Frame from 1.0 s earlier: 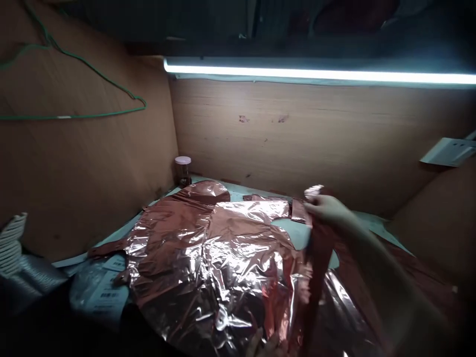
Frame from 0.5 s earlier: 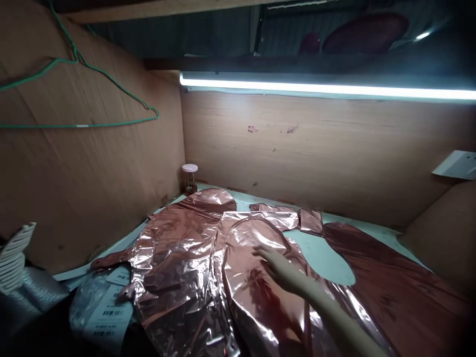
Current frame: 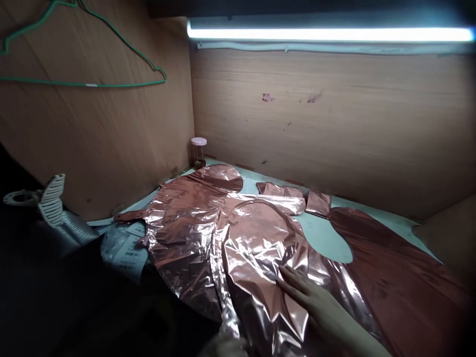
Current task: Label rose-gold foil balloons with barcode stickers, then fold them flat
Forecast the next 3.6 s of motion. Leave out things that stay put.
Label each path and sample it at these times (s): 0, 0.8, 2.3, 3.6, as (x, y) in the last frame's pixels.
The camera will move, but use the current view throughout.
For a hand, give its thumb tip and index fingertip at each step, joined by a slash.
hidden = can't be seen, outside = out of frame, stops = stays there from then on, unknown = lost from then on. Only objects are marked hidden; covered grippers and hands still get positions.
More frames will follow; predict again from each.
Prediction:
rose-gold foil balloon: (268, 273) (255, 272) (259, 270) (261, 279)
left hand: outside/(239, 332) (218, 291)/(218, 289) (226, 265)/(228, 253) (233, 279)/(251, 287)
right hand: (307, 300)/(278, 280) (296, 307)/(290, 307) (297, 289)/(294, 297) unknown

